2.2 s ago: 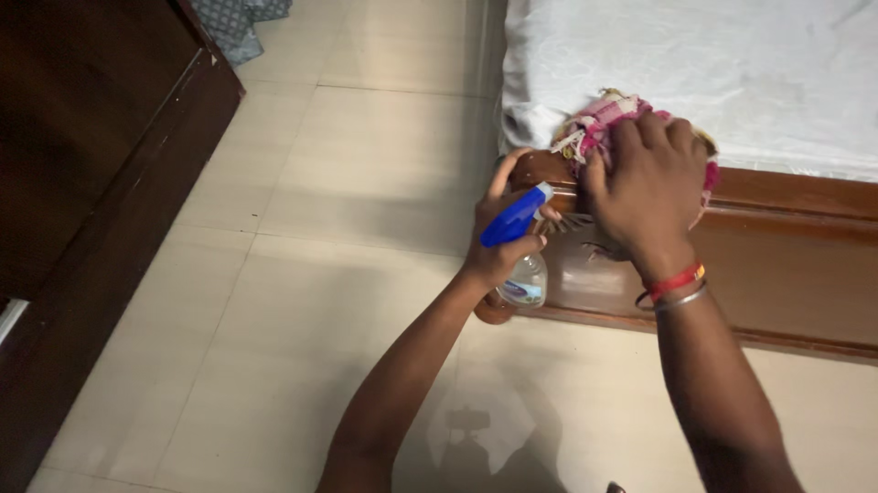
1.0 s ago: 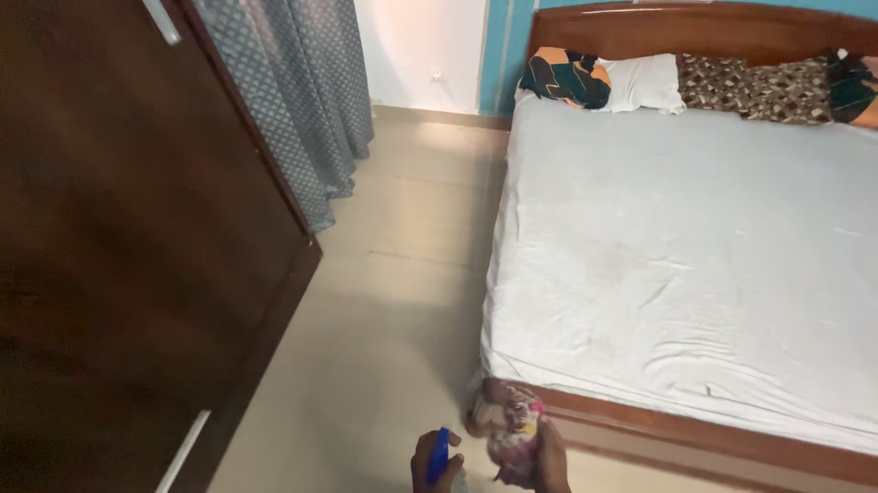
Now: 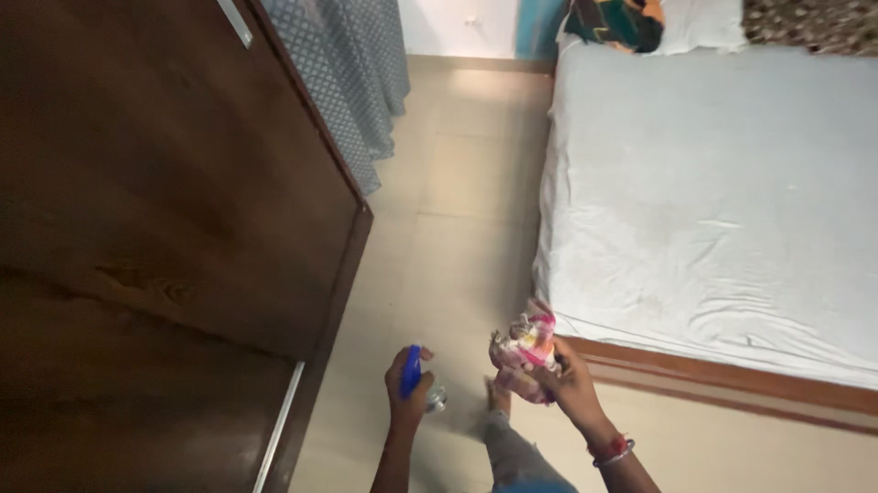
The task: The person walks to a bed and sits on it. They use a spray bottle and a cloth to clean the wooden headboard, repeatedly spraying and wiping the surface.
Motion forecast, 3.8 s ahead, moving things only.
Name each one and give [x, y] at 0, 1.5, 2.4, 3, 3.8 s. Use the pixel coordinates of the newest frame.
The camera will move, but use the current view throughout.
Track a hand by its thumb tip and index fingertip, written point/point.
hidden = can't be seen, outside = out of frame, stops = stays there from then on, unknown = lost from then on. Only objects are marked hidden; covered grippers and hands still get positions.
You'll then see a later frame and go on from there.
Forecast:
clear spray bottle with blue nozzle: [416, 379] [382, 220] [445, 110] [463, 57] [503, 7]
pink checked cloth: [525, 353] [509, 199] [547, 94] [564, 38] outside
left hand: [428, 381]/[425, 361] [391, 223]/[391, 210] [455, 112]/[454, 103] [470, 60]/[471, 52] [511, 10]/[510, 2]
right hand: [534, 373]/[537, 338] [510, 207]/[516, 194] [548, 95]/[554, 89] [563, 39]/[569, 38] outside

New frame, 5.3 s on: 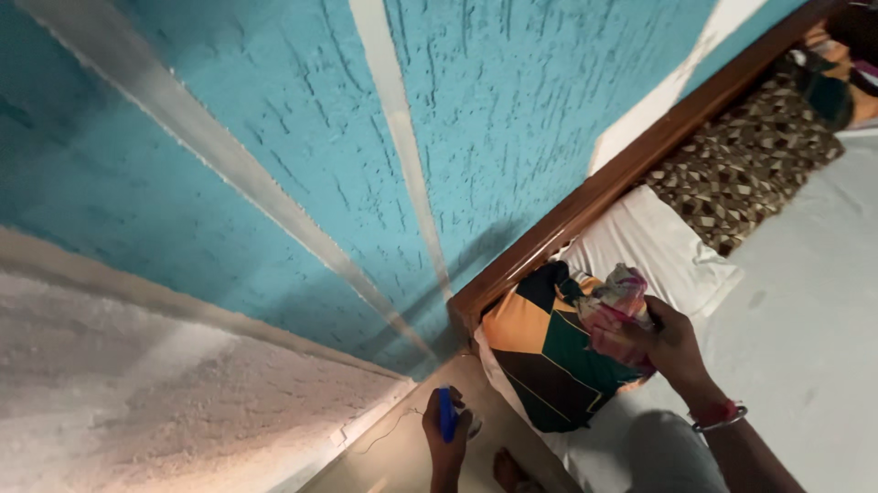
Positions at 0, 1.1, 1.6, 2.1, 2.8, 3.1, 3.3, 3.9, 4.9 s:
clear spray bottle with blue nozzle: [450, 416] [527, 366] [539, 336] [534, 336] [560, 339] [560, 340] [548, 339] [527, 348] [527, 349]
pink checked cloth: [615, 316] [619, 265] [594, 307] [584, 324] [597, 328] [593, 327] [593, 330] [527, 246] [490, 274]
left hand: [467, 414]/[458, 398] [535, 354]/[524, 351] [549, 328]/[535, 328] [550, 335]/[536, 330] [567, 332]/[553, 327] [567, 332]/[553, 330] [556, 337]/[542, 332] [537, 344]/[525, 333] [536, 343]/[525, 335]
right hand: [623, 324]/[625, 311] [626, 269]/[621, 259] [598, 308]/[593, 294] [586, 325]/[581, 311] [599, 330]/[593, 316] [598, 332]/[589, 319] [597, 331]/[591, 318] [518, 290]/[512, 277] [500, 305]/[491, 306]

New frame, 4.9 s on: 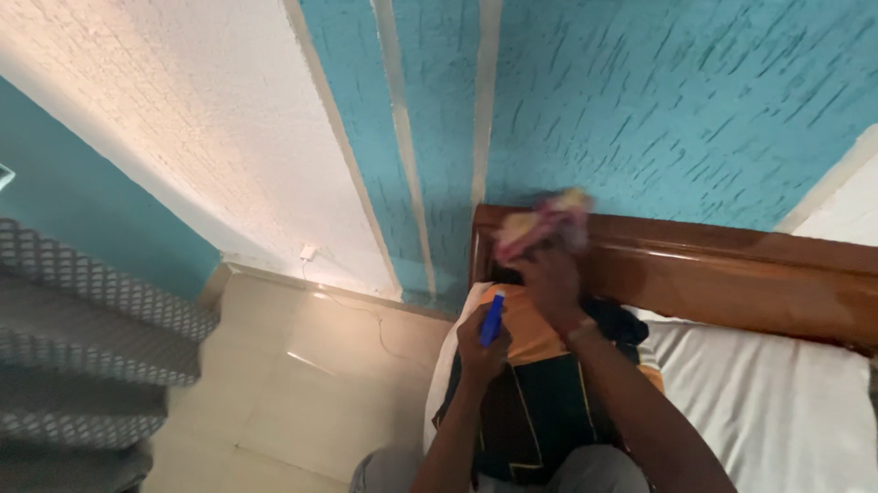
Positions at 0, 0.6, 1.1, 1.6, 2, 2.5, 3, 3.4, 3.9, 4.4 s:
pink checked cloth: [545, 226] [581, 232] [586, 230] [522, 212] [569, 233] [602, 232] [521, 217] [588, 233] [649, 246] [640, 239]
right hand: [519, 265]/[510, 256] [567, 262]/[567, 248] [562, 263]/[556, 252] [498, 240]/[493, 222] [555, 257]/[555, 241] [570, 253]/[577, 236] [499, 252]/[493, 229] [565, 260]/[561, 239] [618, 247]/[620, 235] [598, 228]/[602, 224]

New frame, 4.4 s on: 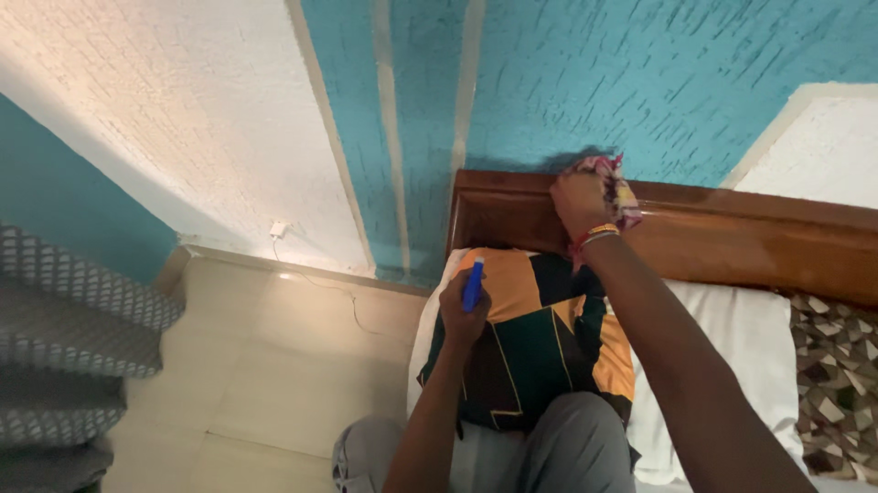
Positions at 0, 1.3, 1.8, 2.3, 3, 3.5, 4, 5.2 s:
pink checked cloth: [605, 199] [604, 203] [602, 206] [602, 206] [605, 208] [516, 191] [459, 191] [463, 215]
left hand: [482, 292]/[481, 276] [491, 300]/[487, 282] [491, 298]/[487, 282] [493, 298]/[489, 281] [494, 299]/[488, 278] [488, 284]/[484, 269] [475, 269]/[473, 254] [488, 282]/[490, 263]
right hand: [567, 191]/[570, 187] [572, 210]/[576, 203] [563, 216]/[578, 208] [563, 209]/[574, 204] [567, 210]/[578, 203] [498, 202]/[510, 189] [446, 194]/[456, 183] [454, 209]/[460, 196]

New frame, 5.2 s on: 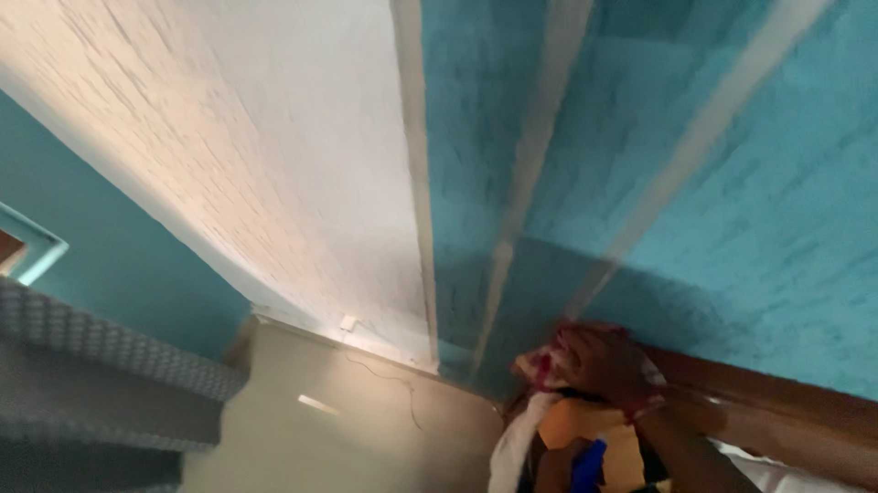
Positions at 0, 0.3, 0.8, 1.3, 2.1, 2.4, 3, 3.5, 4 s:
clear spray bottle with blue nozzle: [587, 468] [587, 462] [570, 469] [575, 467] [567, 478] [591, 487] outside outside [579, 484]
pink checked cloth: [565, 359] [573, 348] [726, 387] [737, 386] [846, 425] [776, 419] [818, 432] [791, 429] [647, 378]
left hand: [597, 457]/[599, 431] [597, 470]/[596, 445] [584, 481]/[584, 459] [591, 483]/[590, 456] [585, 488]/[587, 463] outside/[611, 477] outside outside/[603, 486] outside/[592, 471]
right hand: [557, 352]/[562, 335] [558, 337]/[569, 329] [747, 371]/[754, 353] [703, 373]/[727, 354] [839, 397]/outside [736, 401]/[760, 389] [795, 409]/[816, 402] [750, 406]/[775, 395] [610, 351]/[627, 348]

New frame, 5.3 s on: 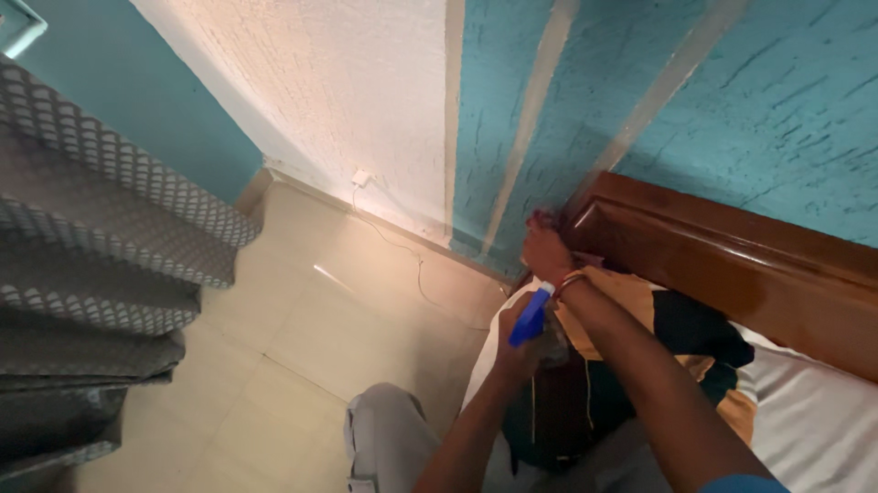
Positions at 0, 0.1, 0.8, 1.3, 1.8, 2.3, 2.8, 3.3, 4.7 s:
clear spray bottle with blue nozzle: [535, 326] [540, 322] [540, 319] [550, 335] [599, 338] [697, 344] [698, 353] [677, 337] [642, 336]
pink checked cloth: [549, 233] [553, 214] [677, 201] [807, 237] outside outside outside outside outside
left hand: [554, 324]/[553, 311] [562, 330]/[559, 308] [559, 323]/[557, 302] [570, 339]/[567, 330] [611, 353]/[623, 334] [706, 373]/[722, 353] [703, 374]/[716, 351] [685, 361]/[687, 350] [658, 358]/[665, 337]
right hand: [533, 254]/[540, 245] [532, 243]/[539, 229] [655, 257]/[678, 216] [778, 285]/[822, 245] [846, 292]/outside [870, 293]/outside [841, 295]/outside [828, 297]/[864, 266] outside

